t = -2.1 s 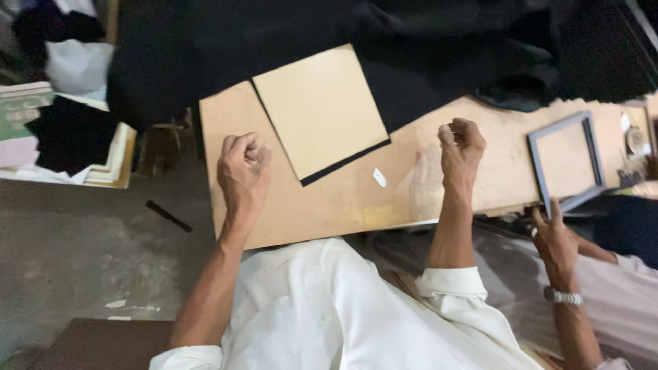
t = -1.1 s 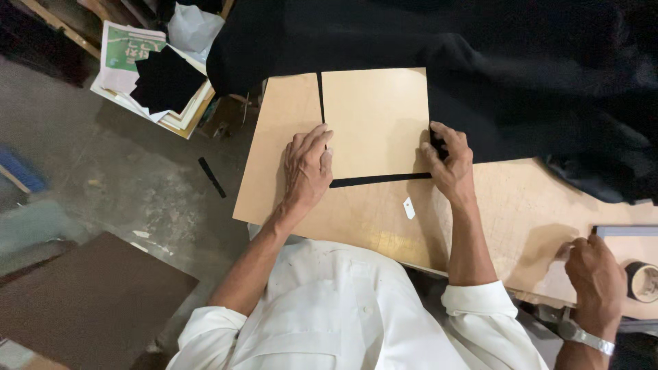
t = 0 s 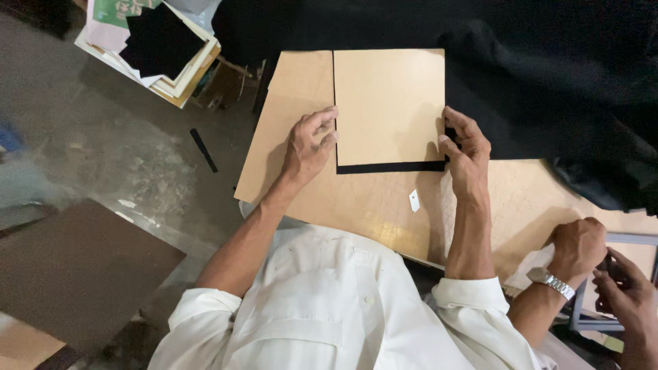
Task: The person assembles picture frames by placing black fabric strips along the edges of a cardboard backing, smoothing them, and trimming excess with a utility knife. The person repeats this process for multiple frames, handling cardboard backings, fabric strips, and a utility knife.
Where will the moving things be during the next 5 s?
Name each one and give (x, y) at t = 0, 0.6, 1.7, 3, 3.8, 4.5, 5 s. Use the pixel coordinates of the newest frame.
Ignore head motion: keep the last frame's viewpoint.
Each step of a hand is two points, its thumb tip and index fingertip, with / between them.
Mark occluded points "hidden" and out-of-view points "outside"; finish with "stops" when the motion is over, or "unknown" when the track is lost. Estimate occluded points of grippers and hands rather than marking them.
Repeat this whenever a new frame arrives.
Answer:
small metal utility blade: (413, 200) (413, 200) (413, 200) (413, 201) (497, 175) (345, 36) (339, 40)
left hand: (335, 136)/(334, 112) (334, 132)/(334, 110) outside outside/(358, 9) (415, 150)/(423, 70) (409, 145)/(406, 73) (409, 147)/(408, 80)
right hand: (442, 139)/(447, 111) (435, 141)/(442, 112) (503, 158)/(517, 161) (411, 212)/(417, 207) (488, 185)/(498, 175) (364, 39)/(351, 29) (352, 44)/(343, 34)

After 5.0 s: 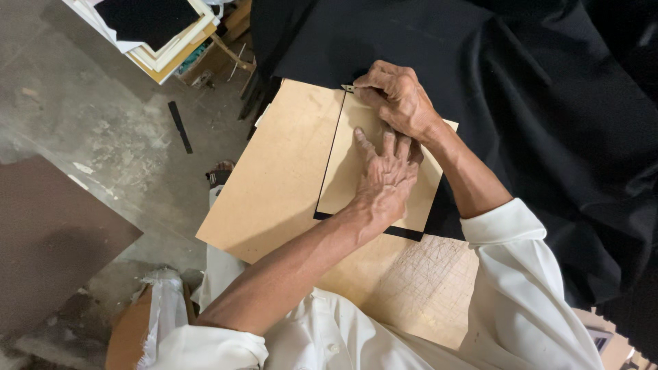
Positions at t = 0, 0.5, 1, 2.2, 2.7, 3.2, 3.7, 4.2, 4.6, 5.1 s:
small metal utility blade: (350, 88) (347, 88) (344, 92) hidden (451, 130) (449, 128) (435, 164) (431, 262) (466, 238) (522, 214)
large black fabric sheet: (504, 92) (504, 92) (504, 92) (504, 92) (504, 92) (504, 92) (504, 92) (504, 92) (504, 92) (496, 121)
left hand: (398, 210)/(412, 142) (396, 206)/(409, 136) (399, 214)/(409, 140) (396, 218)/(409, 142) (393, 220)/(434, 138) (392, 221)/(433, 139) (388, 220)/(431, 140) (388, 218)/(433, 138) (392, 218)/(426, 136) (388, 216)/(418, 135)
right hand: (362, 94)/(355, 82) (360, 94)/(356, 90) (366, 97)/(358, 92) (474, 134)/(473, 134) (461, 141)/(465, 137) (456, 138)/(458, 135) (442, 183)/(442, 181) (426, 281)/(432, 274) (469, 257)/(471, 258) (522, 226)/(530, 231)

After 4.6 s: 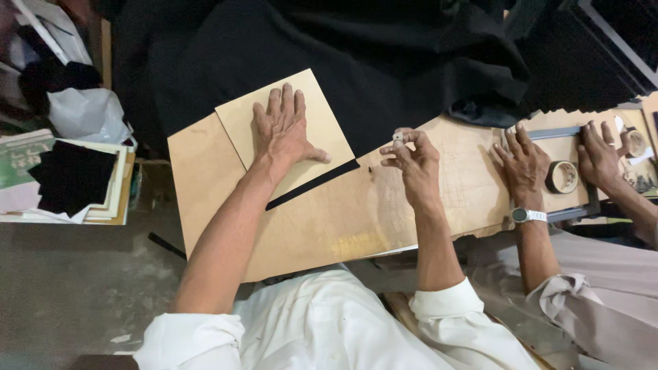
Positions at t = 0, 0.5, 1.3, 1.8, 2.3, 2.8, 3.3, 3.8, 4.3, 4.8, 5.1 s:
small metal utility blade: (398, 137) (428, 88) (383, 189) (349, 281) (334, 268) (242, 226) (200, 175) (226, 112) (231, 102) (231, 104) (209, 115)
large black fabric sheet: (329, 46) (347, 42) (277, 25) (244, 60) (219, 87) outside stops
left hand: (326, 165)/(296, 91) (323, 166)/(293, 96) (317, 132)/(292, 86) unknown
right hand: (397, 143)/(399, 143) (422, 94)/(429, 92) (381, 190)/(387, 192) (352, 285)/(358, 284) (338, 275)/(342, 271) (250, 234)/(255, 231) (205, 191)/(208, 191) (222, 125)/(235, 125) (230, 117)/(240, 114) (232, 119)/(230, 120) (207, 133)/(207, 131)

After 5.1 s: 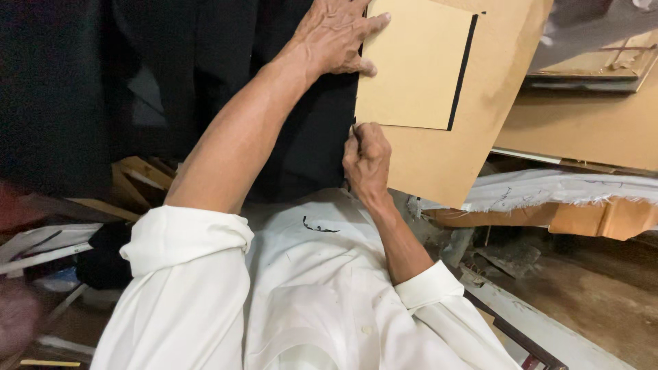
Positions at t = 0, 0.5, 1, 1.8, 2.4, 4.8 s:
square tan cardboard sheet: (413, 66) (413, 66) (413, 66) (413, 66) (413, 66) (377, 86)
small metal utility blade: (355, 123) (464, 171) (536, 142) (566, 136) outside outside
large black fabric sheet: (180, 77) (180, 77) (198, 85) outside stops
cut square of black fabric: (463, 73) (463, 73) (463, 73) (463, 73) (463, 73) outside
left hand: (371, 77)/(385, 16) (374, 53)/(361, 0) (304, 49)/(298, 15) (389, 143)/(374, 134) (437, 129)/(397, 132) (391, 144)/(369, 140)
right hand: (356, 136)/(357, 134) (449, 170)/(460, 156) (495, 130)/(502, 123) (503, 129)/(499, 124) outside outside

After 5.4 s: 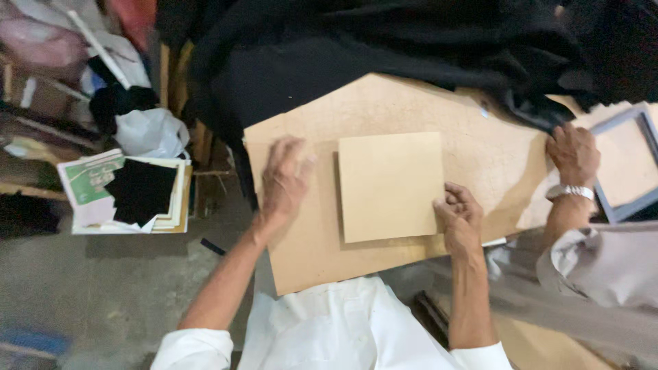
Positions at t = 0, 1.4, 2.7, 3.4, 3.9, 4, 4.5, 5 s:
square tan cardboard sheet: (393, 187) (356, 210) (356, 210) (356, 210) (356, 210) (356, 210) (425, 245) (320, 131)
large black fabric sheet: (370, 41) (411, 84) (375, 56) (315, 107) stops
left hand: (313, 159)/(304, 140) (186, 49)/(170, 62) (322, 38)/(303, 21) (283, 85)/(268, 68) (341, 254)/(312, 222) (337, 253)/(315, 224) (362, 280)/(357, 247) (274, 159)/(270, 142)
right hand: (434, 202)/(439, 184) (345, 208)/(347, 208) (527, 50)/(576, 39) (545, 118)/(568, 114) (391, 226)/(407, 205) (400, 220)/(414, 203) (483, 269)/(492, 246) (362, 148)/(367, 128)

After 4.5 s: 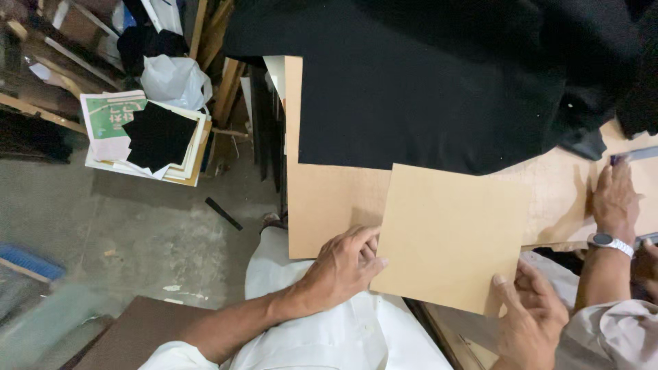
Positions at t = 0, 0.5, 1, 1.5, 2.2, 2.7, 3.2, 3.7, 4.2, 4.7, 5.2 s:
square tan cardboard sheet: (452, 239) (361, 109) (356, 112) (355, 112) (355, 112) (355, 113) (353, 115) stops
left hand: (382, 263)/(382, 230) (309, 129)/(307, 111) (304, 127)/(306, 116) (307, 125)/(307, 115) (308, 124)/(307, 113) (305, 126)/(302, 127) (302, 125)/(296, 129) (306, 124)/(304, 125) (306, 124)/(303, 124) (310, 127)/(309, 114) (367, 147)/(361, 123)
right hand: (499, 275)/(512, 255) (398, 135)/(407, 116) (394, 140)/(405, 122) (393, 144)/(405, 122) (393, 142)/(406, 121) (401, 140)/(408, 122) (397, 144)/(404, 123) (399, 143)/(408, 121) (396, 146)/(405, 125) (492, 169)/(500, 158) (572, 165)/(573, 173)

